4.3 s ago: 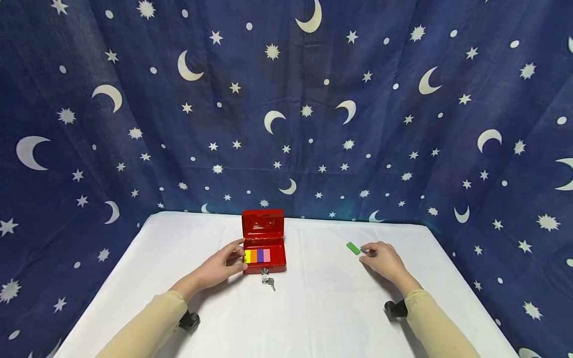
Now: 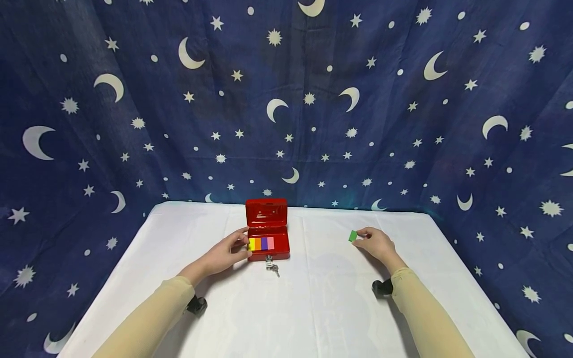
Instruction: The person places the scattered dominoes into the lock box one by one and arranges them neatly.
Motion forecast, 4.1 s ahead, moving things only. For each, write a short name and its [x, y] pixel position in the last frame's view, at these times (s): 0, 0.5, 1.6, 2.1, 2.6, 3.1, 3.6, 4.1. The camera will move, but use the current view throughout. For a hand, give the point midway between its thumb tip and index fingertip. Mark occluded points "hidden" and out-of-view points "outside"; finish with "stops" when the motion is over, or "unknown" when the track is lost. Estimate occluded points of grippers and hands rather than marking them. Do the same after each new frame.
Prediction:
green domino: [353, 236] [353, 235] [321, 231] [309, 233] [300, 234] [294, 235] [290, 235] [286, 234]
right hand: [358, 239] [358, 239] [325, 232] [312, 234] [303, 236] [298, 237] [294, 237] [290, 236]

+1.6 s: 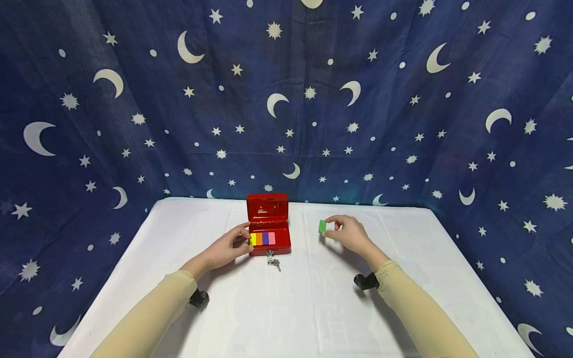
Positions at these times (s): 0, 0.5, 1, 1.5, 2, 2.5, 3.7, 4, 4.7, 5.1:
green domino: [322, 227] [310, 228] [301, 229] [295, 230] [291, 230] [288, 229] [277, 231] stops
right hand: [326, 228] [313, 230] [304, 231] [299, 232] [295, 233] [291, 232] [281, 234] stops

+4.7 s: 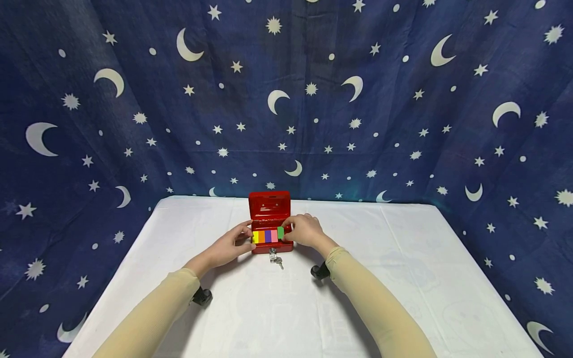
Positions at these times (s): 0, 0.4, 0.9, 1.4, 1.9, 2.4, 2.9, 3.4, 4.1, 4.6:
right hand: [284, 235] [284, 235] [284, 236] [285, 237] [284, 237] [284, 237] [285, 238] [285, 237] [286, 228] [309, 224]

